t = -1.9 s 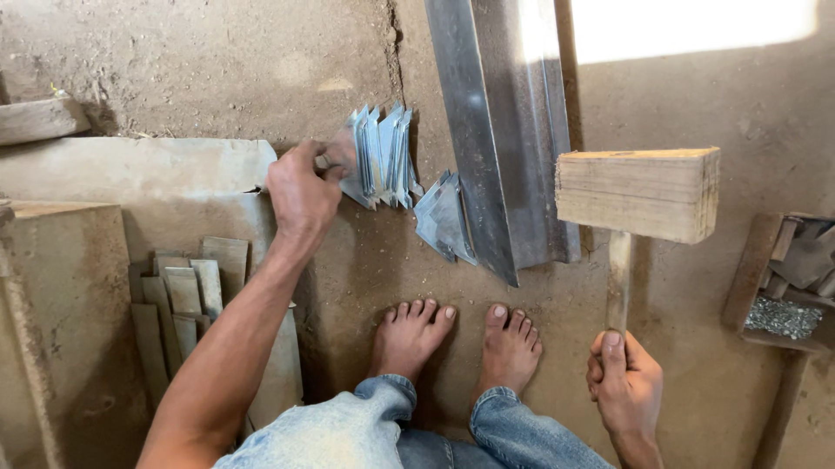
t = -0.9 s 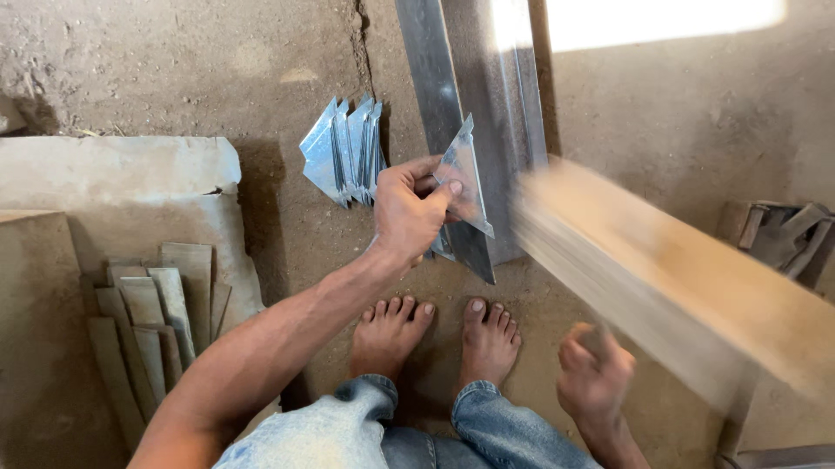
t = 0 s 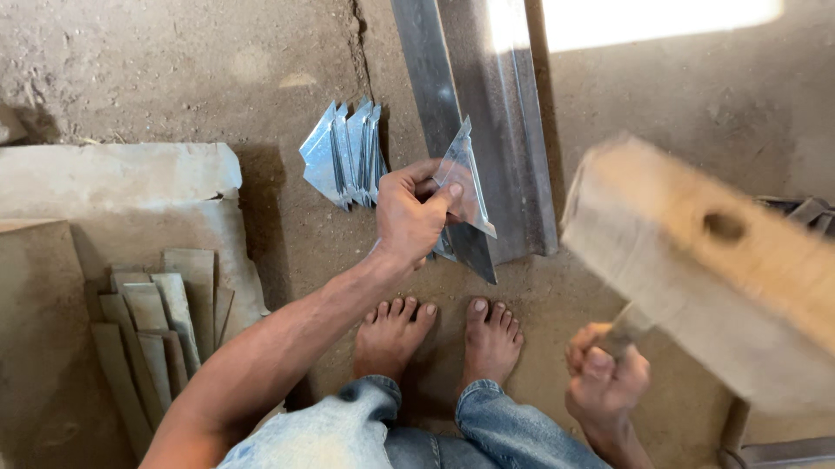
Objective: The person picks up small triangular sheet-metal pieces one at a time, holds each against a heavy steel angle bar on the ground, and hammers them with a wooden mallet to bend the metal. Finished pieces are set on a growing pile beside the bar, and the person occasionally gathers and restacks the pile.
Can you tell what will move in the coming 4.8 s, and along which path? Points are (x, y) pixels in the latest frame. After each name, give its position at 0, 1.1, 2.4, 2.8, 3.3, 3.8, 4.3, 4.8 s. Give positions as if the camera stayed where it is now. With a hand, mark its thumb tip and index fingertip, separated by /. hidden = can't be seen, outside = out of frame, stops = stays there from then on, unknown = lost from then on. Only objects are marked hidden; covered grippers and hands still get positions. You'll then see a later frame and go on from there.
wooden mallet: (705, 267) (600, 191) (664, 243) (654, 284) (630, 185) (576, 197) (597, 201) (645, 202)
triangular sheet-metal piece: hidden (295, 164) (439, 191) (435, 191) (424, 217) hidden hidden hidden
triangular sheet-metal piece: hidden hidden hidden hidden hidden (278, 177) (310, 185) (429, 188)
left hand: (456, 184)/(461, 168) (310, 184)/(273, 154) (433, 200)/(442, 184) (428, 201)/(434, 183) (421, 225)/(424, 204) (289, 189)/(256, 163) (310, 186)/(301, 158) (421, 196)/(427, 175)
right hand: (595, 332)/(578, 332) (574, 327)/(559, 342) (566, 346)/(560, 341) (539, 334)/(547, 337) (575, 327)/(562, 342) (544, 326)/(533, 344) (562, 334)/(549, 349) (578, 344)/(561, 338)

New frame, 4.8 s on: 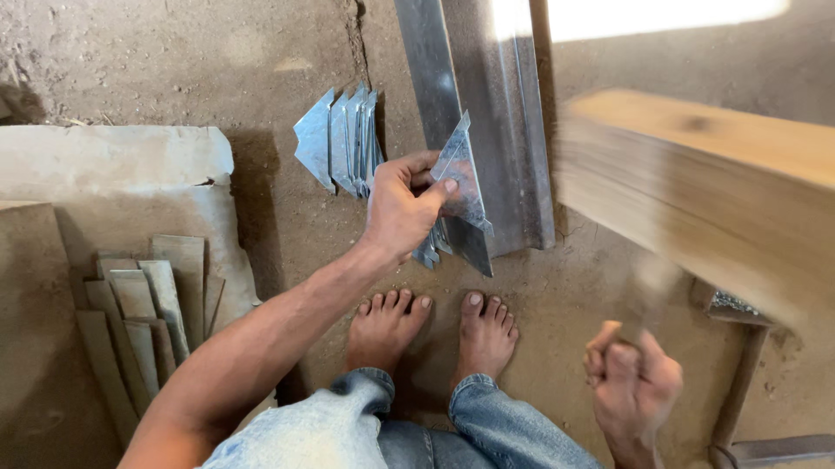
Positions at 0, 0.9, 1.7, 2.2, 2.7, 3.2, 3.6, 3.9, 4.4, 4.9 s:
wooden mallet: (698, 195) (550, 221) (652, 182) (594, 196) (583, 180) (663, 218) (692, 287) (687, 267) (578, 152) (588, 181)
triangular sheet-metal piece: (459, 175) (453, 181) (438, 208) hidden hidden hidden hidden hidden hidden hidden
triangular sheet-metal piece: (313, 138) (313, 138) (313, 138) (310, 150) (456, 175) (454, 178) (451, 180) (451, 180) (448, 184) hidden
left hand: (451, 183)/(458, 160) (445, 189)/(453, 163) (430, 219)/(432, 184) (319, 171)/(292, 141) (448, 188)/(452, 163) (448, 189)/(447, 161) (444, 193)/(446, 167) (442, 194)/(445, 167) (442, 202)/(447, 178) (327, 179)/(286, 135)
right hand: (617, 343)/(595, 337) (558, 330)/(560, 335) (590, 325)/(575, 343) (562, 331)/(548, 350) (571, 326)/(559, 344) (577, 335)/(575, 328) (584, 354)/(576, 342) (579, 345)/(566, 338) (558, 312)/(553, 320) (558, 318)/(543, 338)

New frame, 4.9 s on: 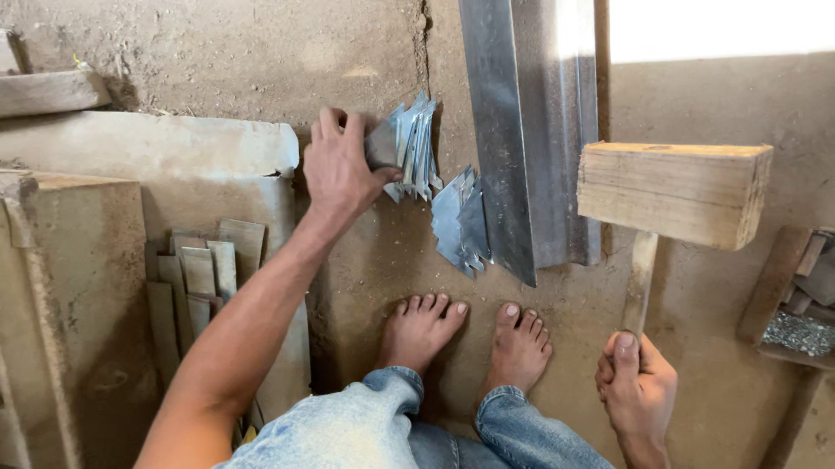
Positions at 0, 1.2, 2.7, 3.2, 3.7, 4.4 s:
wooden mallet: (672, 193) (715, 222) (681, 200) (681, 204) (738, 221) (707, 224)
triangular sheet-metal piece: (384, 147) (526, 180) hidden hidden hidden hidden
triangular sheet-metal piece: hidden hidden (390, 138) (379, 129) (513, 174) (510, 178)
left hand: (396, 172)/(363, 126) (518, 186)/(525, 169) (398, 167)/(368, 118) (379, 151)/(368, 121) (503, 184)/(514, 170) (503, 187)/(513, 173)
right hand: (628, 335)/(608, 355) (642, 346)/(633, 345) (621, 336)/(602, 353) (625, 343)/(606, 356) (651, 351)/(627, 350) (623, 344)/(612, 346)

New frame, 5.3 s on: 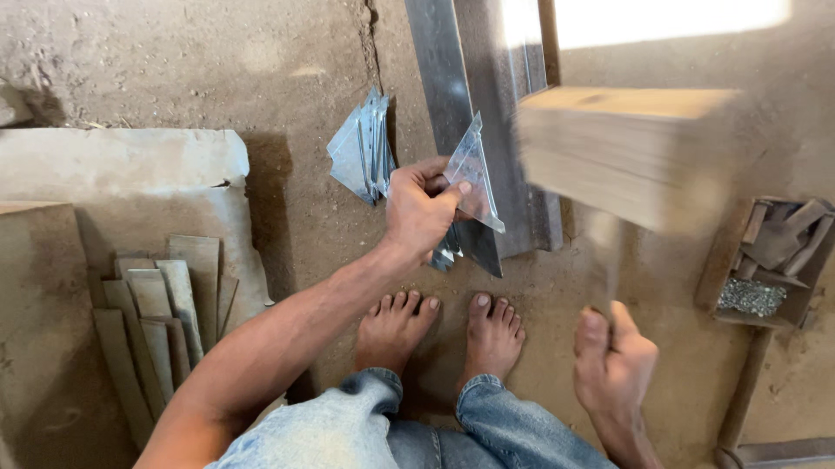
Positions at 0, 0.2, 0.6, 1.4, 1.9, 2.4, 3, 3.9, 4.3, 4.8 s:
wooden mallet: (624, 154) (538, 164) (626, 184) (595, 168) (664, 207) (610, 221) (600, 181) (634, 192) (598, 182) (622, 221)
triangular sheet-metal piece: hidden hidden hidden hidden hidden hidden hidden (372, 163) (463, 181) (467, 184)
left hand: (467, 183)/(476, 168) (465, 183)/(467, 166) (371, 177)/(334, 135) (460, 179)/(462, 155) (465, 173)/(468, 150) (459, 175)/(464, 158) (460, 172)/(468, 153) (368, 174)/(356, 150) (459, 184)/(456, 165) (460, 182)/(462, 166)
right hand: (585, 314)/(578, 319) (575, 307)/(572, 309) (587, 320)/(574, 343) (585, 318)/(573, 337) (586, 322)/(582, 323) (558, 313)/(563, 319) (563, 297)/(566, 308) (582, 324)/(569, 344) (577, 324)/(567, 344) (582, 336)/(581, 338)

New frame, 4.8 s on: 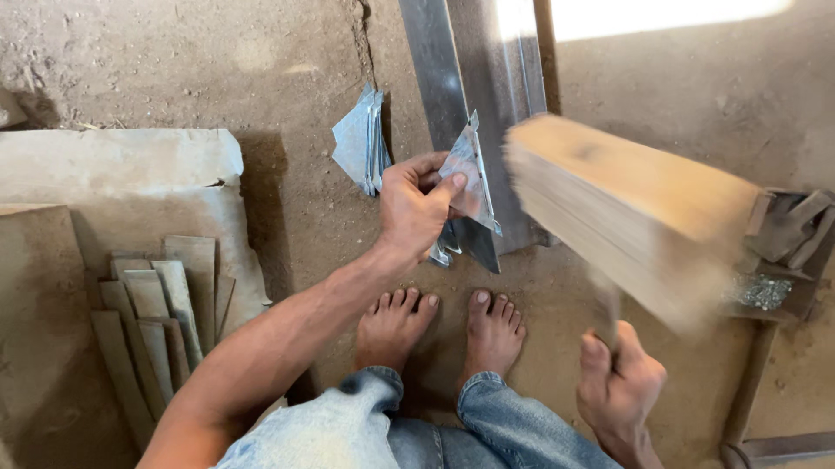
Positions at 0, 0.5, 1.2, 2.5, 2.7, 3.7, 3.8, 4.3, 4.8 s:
wooden mallet: (629, 212) (636, 251) (587, 155) (751, 273) (565, 182) (629, 165) (726, 259) (624, 174) (570, 144)
left hand: (461, 174)/(463, 158) (457, 174)/(460, 156) (456, 182)/(458, 165) (460, 175)/(467, 148) (461, 174)/(467, 151) (459, 181)/(469, 163) (458, 184)/(468, 166) (383, 187)/(350, 133) (331, 119)/(304, 80)
right hand: (587, 331)/(587, 333) (566, 326)/(574, 329) (572, 308)/(572, 322) (628, 355)/(605, 352) (571, 318)/(580, 328) (585, 318)/(577, 323) (593, 327)/(581, 328) (587, 325)/(577, 347) (373, 240)/(364, 257)

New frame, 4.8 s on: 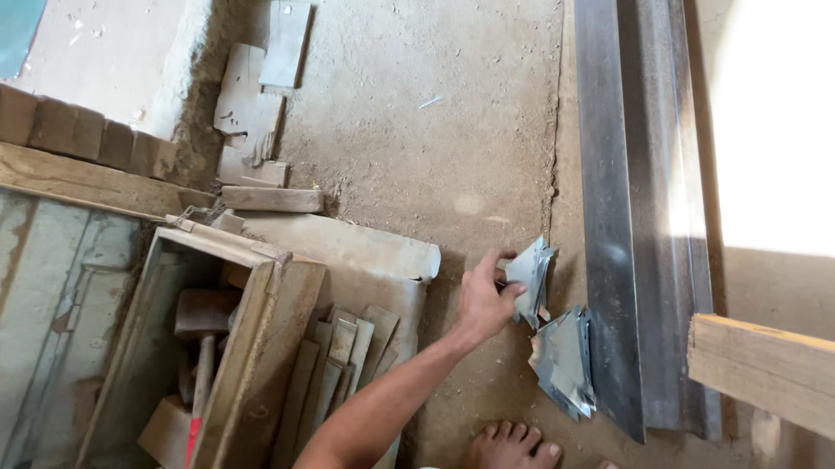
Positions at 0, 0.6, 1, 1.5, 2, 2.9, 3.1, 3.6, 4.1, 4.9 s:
wooden mallet: (763, 371) (759, 371) (731, 380) outside outside (790, 390) (783, 380) outside (695, 373) (788, 405)
triangular sheet-metal piece: (526, 278) (625, 335) (632, 334) (627, 333) (629, 335) hidden hidden hidden hidden hidden
triangular sheet-metal piece: hidden hidden hidden hidden hidden (539, 298) (608, 330) (628, 329) (626, 322) (628, 333)
left hand: (525, 283)/(513, 252) (618, 339)/(620, 319) (623, 338)/(624, 314) (618, 338)/(629, 322) (621, 338)/(632, 322) (541, 307)/(531, 284) (601, 335)/(605, 315) (626, 334)/(620, 310) stops
right hand: (522, 391)/(508, 404) outside outside outside outside outside outside outside outside outside

